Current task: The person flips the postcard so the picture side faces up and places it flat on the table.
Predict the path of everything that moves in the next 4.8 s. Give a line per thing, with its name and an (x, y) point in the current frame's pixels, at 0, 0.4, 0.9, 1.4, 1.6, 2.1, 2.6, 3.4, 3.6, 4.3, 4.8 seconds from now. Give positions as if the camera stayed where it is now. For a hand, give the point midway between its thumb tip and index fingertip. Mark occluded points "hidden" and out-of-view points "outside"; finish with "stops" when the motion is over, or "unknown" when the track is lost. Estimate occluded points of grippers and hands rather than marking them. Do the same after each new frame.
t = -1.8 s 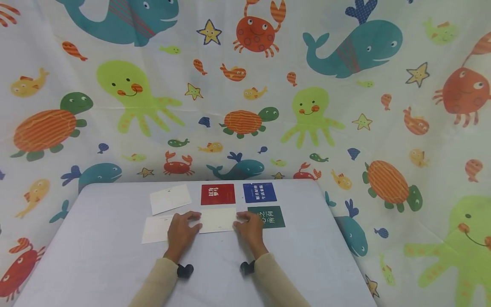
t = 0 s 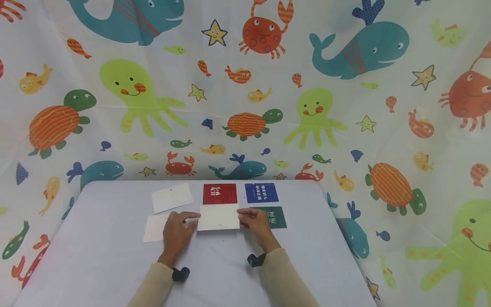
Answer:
left hand: (191, 220) (190, 219) (190, 216) (191, 218) (192, 220) (193, 224) (192, 225) (193, 229) (193, 229) (190, 229) (179, 228)
right hand: (234, 215) (234, 216) (233, 216) (234, 215) (232, 217) (232, 223) (232, 225) (232, 229) (231, 229) (229, 228) (216, 225)

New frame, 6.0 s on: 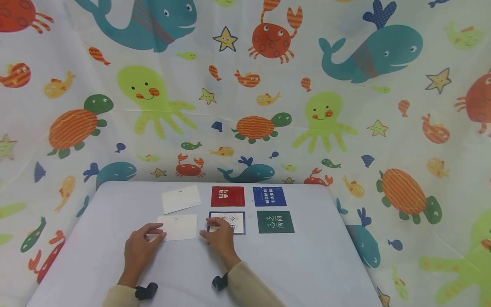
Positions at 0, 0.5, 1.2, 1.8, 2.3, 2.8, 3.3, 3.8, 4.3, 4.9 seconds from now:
red postcard with rows of white characters: (177, 227) (177, 227) (175, 228) (173, 228) (173, 228) (170, 228) (168, 226) (166, 225) (166, 222) (167, 221)
left hand: (156, 231) (148, 232) (149, 232) (148, 232) (147, 232) (143, 231) (140, 229) (140, 227) (140, 226) (140, 223)
right hand: (198, 227) (192, 228) (188, 230) (188, 229) (190, 227) (189, 226) (189, 222) stops

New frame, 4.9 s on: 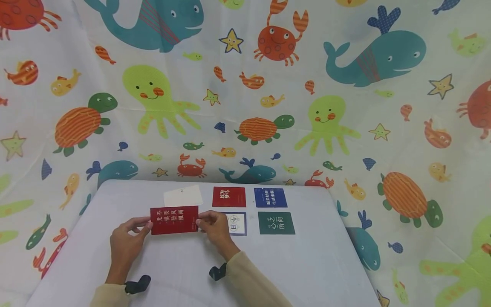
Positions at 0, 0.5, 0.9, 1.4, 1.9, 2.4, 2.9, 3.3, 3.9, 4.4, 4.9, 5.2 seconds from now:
left hand: (143, 222) (145, 221) (148, 222) (148, 226) (148, 230) (148, 233) (148, 233) (148, 234) (148, 235) (147, 236) (147, 229) (149, 224)
right hand: (191, 219) (193, 218) (192, 218) (192, 220) (193, 224) (193, 227) (191, 228) (192, 230) (191, 231) (192, 232) (193, 223) (193, 217)

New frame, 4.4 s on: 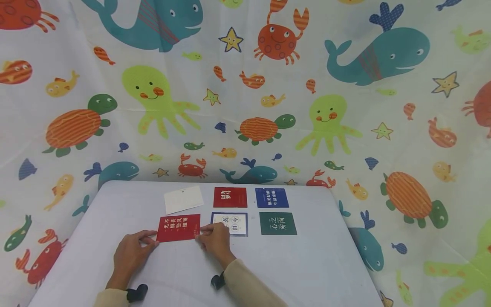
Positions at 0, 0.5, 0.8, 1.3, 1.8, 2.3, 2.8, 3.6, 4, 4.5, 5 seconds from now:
left hand: (148, 240) (147, 233) (150, 227) (154, 218) (159, 211) (159, 206) (161, 204) (162, 204) (161, 205) (159, 203) (155, 198)
right hand: (193, 235) (194, 226) (194, 220) (194, 211) (196, 204) (195, 199) (195, 195) (194, 196) (195, 197) (197, 196) (197, 193)

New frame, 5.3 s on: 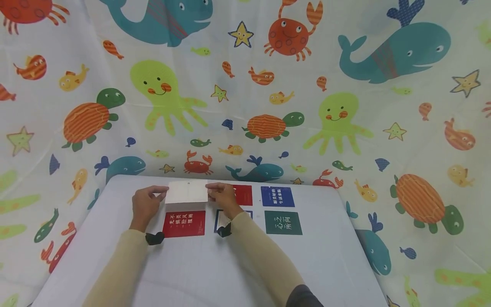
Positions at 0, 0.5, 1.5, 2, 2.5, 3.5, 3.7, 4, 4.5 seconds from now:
cream postcard with small dark text: (187, 192) (187, 187) (189, 184) (189, 182) (190, 184) (189, 188) (188, 189) stops
left hand: (159, 191) (160, 188) (162, 187) (165, 188) (166, 190) (165, 195) (164, 197) (164, 200) (164, 202)
right hand: (202, 188) (202, 187) (203, 184) (202, 187) (203, 189) (202, 194) (200, 195) (200, 198) (201, 199)

